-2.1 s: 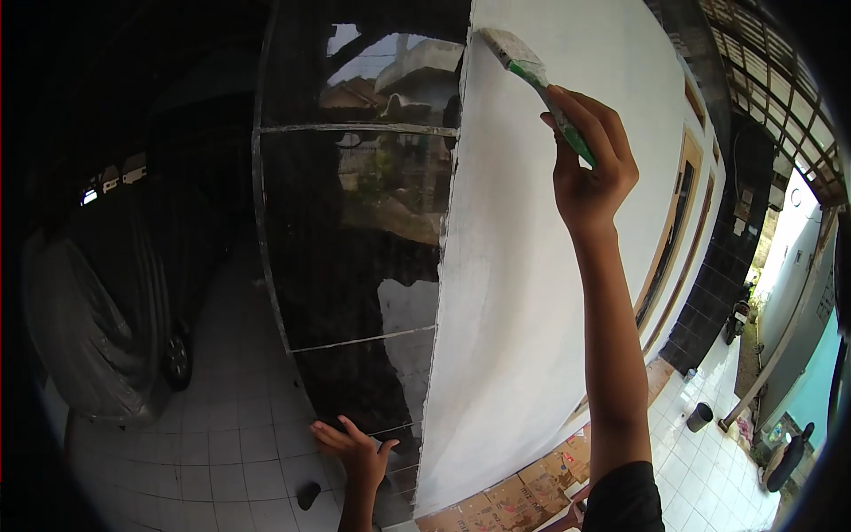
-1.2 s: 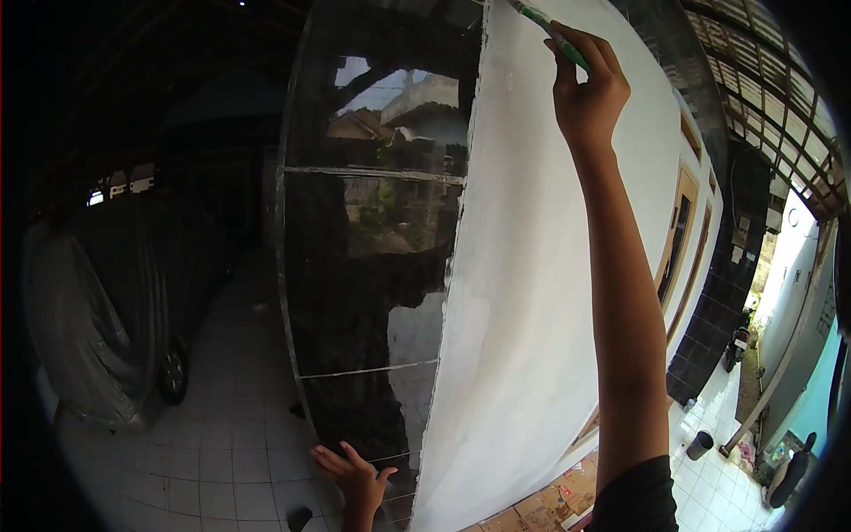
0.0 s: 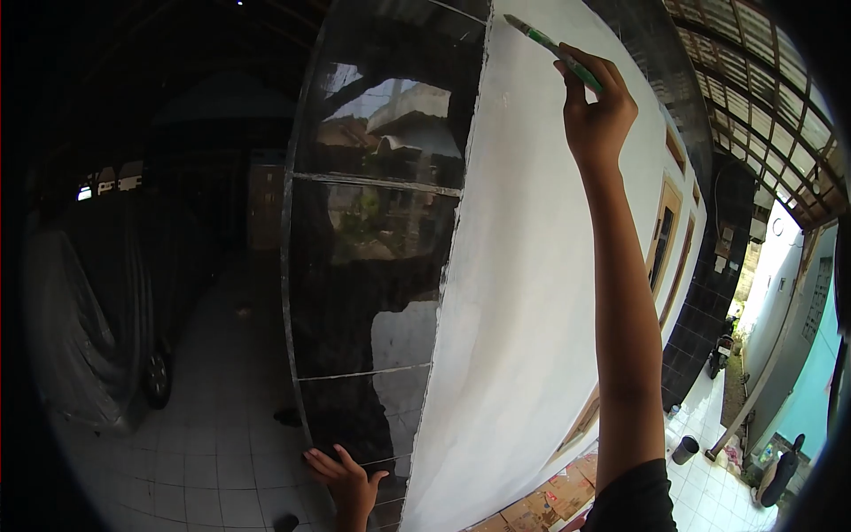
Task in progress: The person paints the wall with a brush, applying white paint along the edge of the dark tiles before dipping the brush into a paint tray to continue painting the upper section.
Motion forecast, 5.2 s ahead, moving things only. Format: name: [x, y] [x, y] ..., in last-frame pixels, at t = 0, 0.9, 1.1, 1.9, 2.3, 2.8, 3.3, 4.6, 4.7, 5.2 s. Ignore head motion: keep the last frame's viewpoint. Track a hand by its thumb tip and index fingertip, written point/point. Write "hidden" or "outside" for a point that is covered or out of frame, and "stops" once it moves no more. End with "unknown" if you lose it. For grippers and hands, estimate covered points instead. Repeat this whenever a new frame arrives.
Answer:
green-handled paintbrush: [553, 48] [534, 61] [547, 77] [541, 70] [553, 100] [556, 127] [535, 50] [531, 126] [536, 132] [531, 161]
right hand: [564, 62]/[564, 48] [548, 78]/[548, 63] [557, 95]/[561, 80] [555, 92]/[554, 75] [565, 125]/[566, 106] [567, 149]/[572, 129] [545, 64]/[546, 51] [547, 146]/[545, 124] [553, 152]/[552, 129] [546, 182]/[547, 158]

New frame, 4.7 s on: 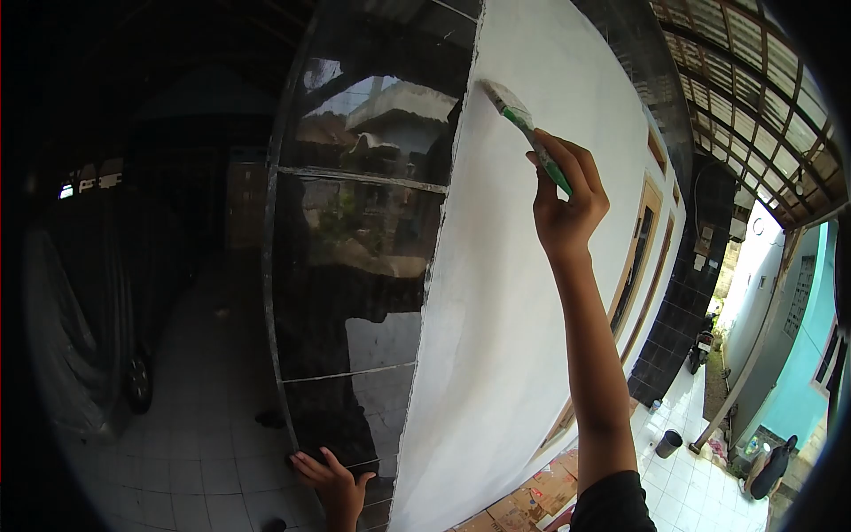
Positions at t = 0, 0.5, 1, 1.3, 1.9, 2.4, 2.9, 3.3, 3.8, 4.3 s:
green-handled paintbrush: [525, 130] [519, 159] outside [534, 44] [533, 20] [534, 28] [545, 28] [546, 103] [532, 172] [513, 209]
right hand: [541, 151]/[542, 128] [533, 180]/[537, 156] [540, 12]/outside [547, 57]/[548, 42] [547, 37]/[546, 24] [545, 46]/[548, 31] [555, 49]/[558, 35] [557, 123]/[562, 102] [545, 193]/[550, 168] [527, 233]/[531, 211]

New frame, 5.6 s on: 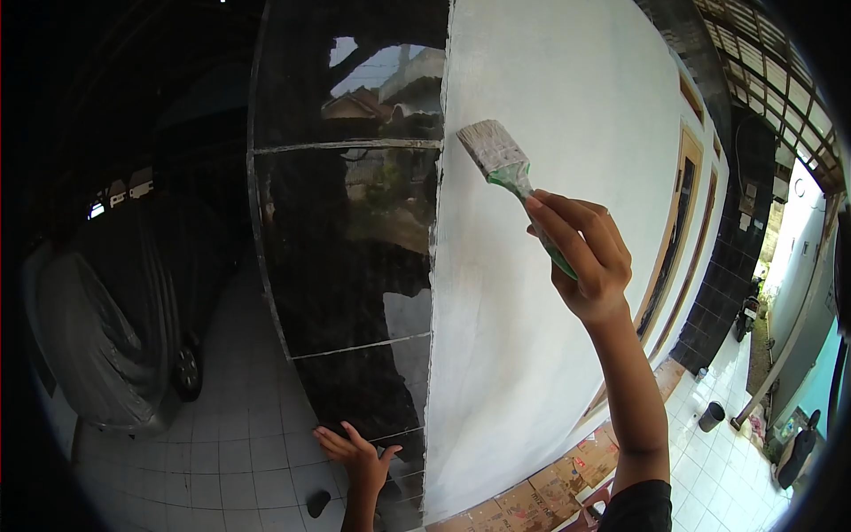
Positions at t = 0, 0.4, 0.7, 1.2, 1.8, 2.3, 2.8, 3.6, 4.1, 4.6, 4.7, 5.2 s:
green-handled paintbrush: [517, 188] [511, 271] [498, 290] [491, 302] [490, 301] [493, 263] [499, 277] [494, 359] [503, 356] [493, 361] [504, 361] [516, 341]
right hand: [533, 231]/[534, 206] [526, 301]/[525, 285] [523, 320]/[516, 307] [513, 328]/[508, 315] [512, 329]/[505, 318] [513, 299]/[510, 283] [513, 312]/[514, 297] [506, 382]/[508, 368] [513, 379]/[520, 363] [511, 382]/[514, 366] [520, 380]/[525, 362] [533, 344]/[534, 330]

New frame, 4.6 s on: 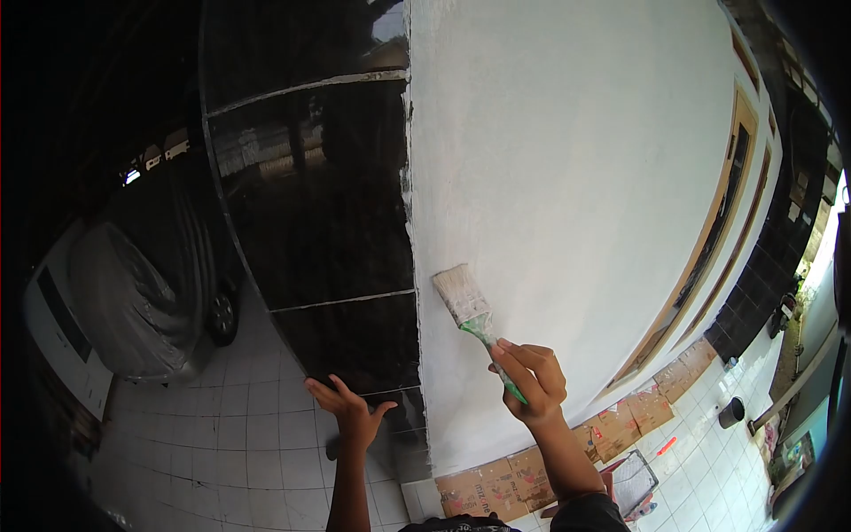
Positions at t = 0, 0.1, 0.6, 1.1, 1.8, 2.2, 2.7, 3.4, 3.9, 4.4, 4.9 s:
green-handled paintbrush: [481, 331] [493, 333] [511, 311] [496, 285] [488, 268] [472, 318] [491, 294] [478, 299] [477, 320] [476, 360] [461, 363]
right hand: [502, 357]/[501, 342] [511, 357]/[515, 340] [531, 317]/[534, 300] [512, 278]/[520, 270] [505, 289]/[527, 284] [484, 343]/[486, 345] [500, 323]/[501, 321] [495, 329]/[493, 326] [489, 346]/[486, 342] [486, 382]/[482, 379] [469, 387]/[467, 386]

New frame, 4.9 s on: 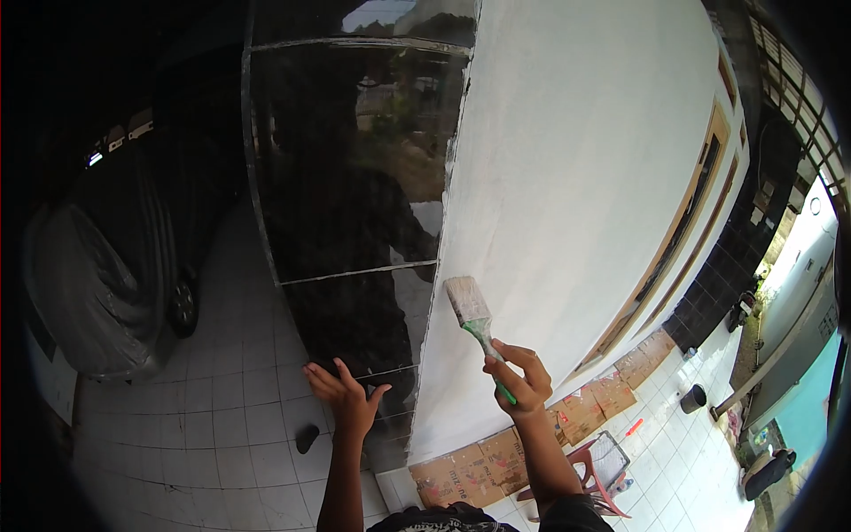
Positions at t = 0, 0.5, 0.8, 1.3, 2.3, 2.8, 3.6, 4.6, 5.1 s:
green-handled paintbrush: [481, 334] [477, 312] [490, 324] [474, 361] [461, 358] [483, 358] [462, 397] [472, 350] [478, 329]
right hand: [487, 358]/[491, 355] [481, 342]/[485, 343] [490, 349]/[495, 355] [479, 381]/[482, 383] [469, 382]/[468, 382] [484, 383]/[493, 389] [468, 419]/[468, 415] [486, 365]/[481, 352] [483, 357]/[487, 355]

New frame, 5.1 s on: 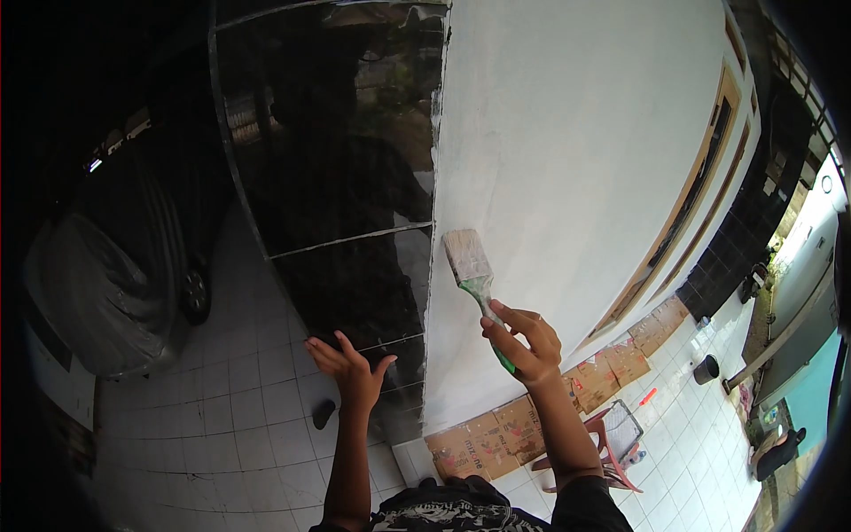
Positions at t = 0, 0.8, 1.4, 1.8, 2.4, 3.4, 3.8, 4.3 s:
green-handled paintbrush: [480, 294] [487, 328] [470, 366] [469, 356] [550, 110] [516, 220] [476, 316] [483, 276]
right hand: [486, 325]/[490, 323] [494, 354]/[496, 356] [479, 388]/[478, 378] [476, 379]/[475, 372] [553, 159]/[568, 144] [520, 261]/[527, 259] [492, 340]/[485, 341] [499, 280]/[495, 268]

